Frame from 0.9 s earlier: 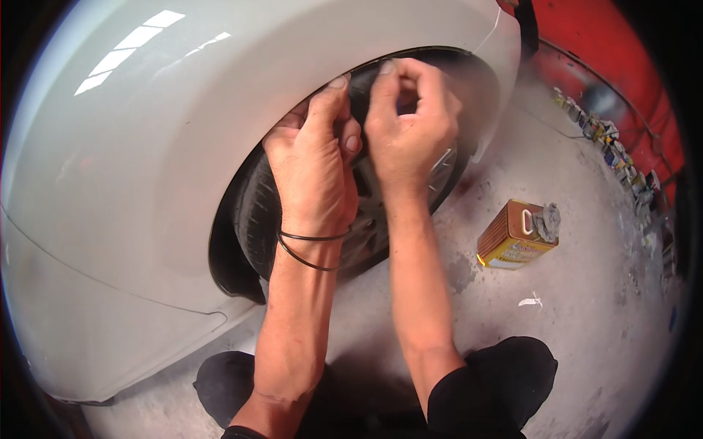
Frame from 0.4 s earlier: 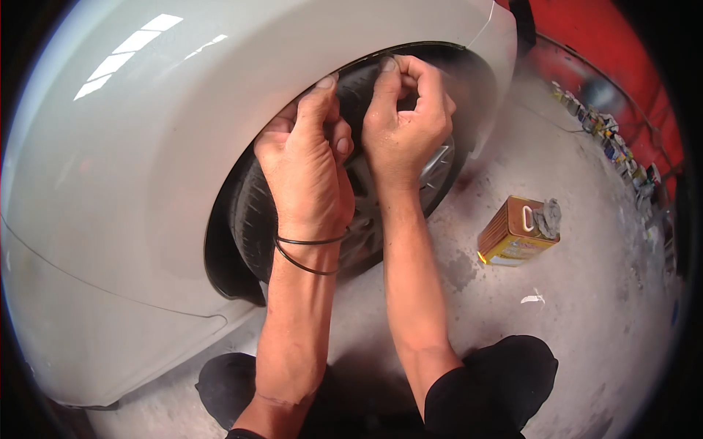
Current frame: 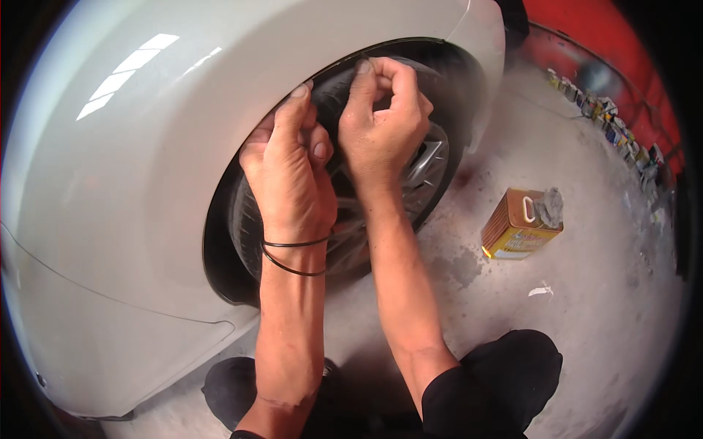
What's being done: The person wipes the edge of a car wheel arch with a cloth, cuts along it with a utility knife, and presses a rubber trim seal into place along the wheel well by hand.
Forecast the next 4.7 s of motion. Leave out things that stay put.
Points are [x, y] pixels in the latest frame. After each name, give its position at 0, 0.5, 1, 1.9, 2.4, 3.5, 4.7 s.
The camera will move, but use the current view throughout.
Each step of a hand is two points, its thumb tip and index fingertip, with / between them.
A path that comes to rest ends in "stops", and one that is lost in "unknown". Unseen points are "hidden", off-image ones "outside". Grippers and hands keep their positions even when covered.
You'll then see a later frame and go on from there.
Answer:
left hand: [301, 87]/[308, 84] [298, 88]/[309, 86] [297, 86]/[305, 85] [301, 85]/[309, 81] [298, 86]/[308, 85] [299, 86]/[307, 84] [581, 168]/[573, 158]
right hand: [362, 71]/[364, 70] [342, 73]/[348, 76] [345, 76]/[347, 76] [367, 64]/[372, 65] [338, 77]/[343, 79] [343, 79]/[349, 77] [474, 124]/[472, 124]

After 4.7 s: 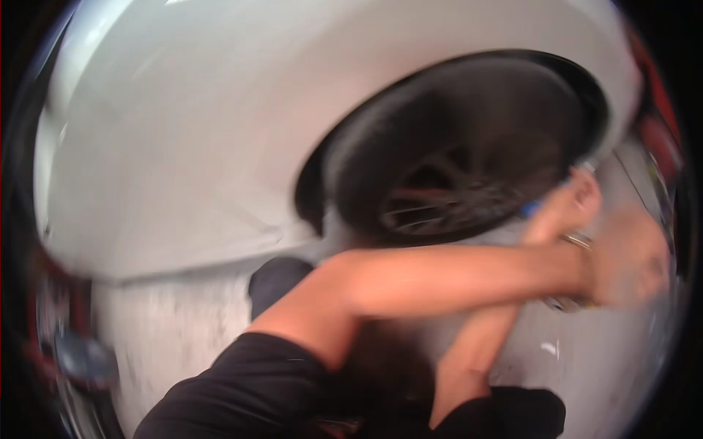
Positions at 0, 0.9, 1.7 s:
blue utility knife: [532, 210] [523, 261] hidden
left hand: [647, 265]/[646, 252] outside outside
right hand: [587, 170]/[584, 169] [498, 241]/[502, 244] [458, 378]/[457, 373]

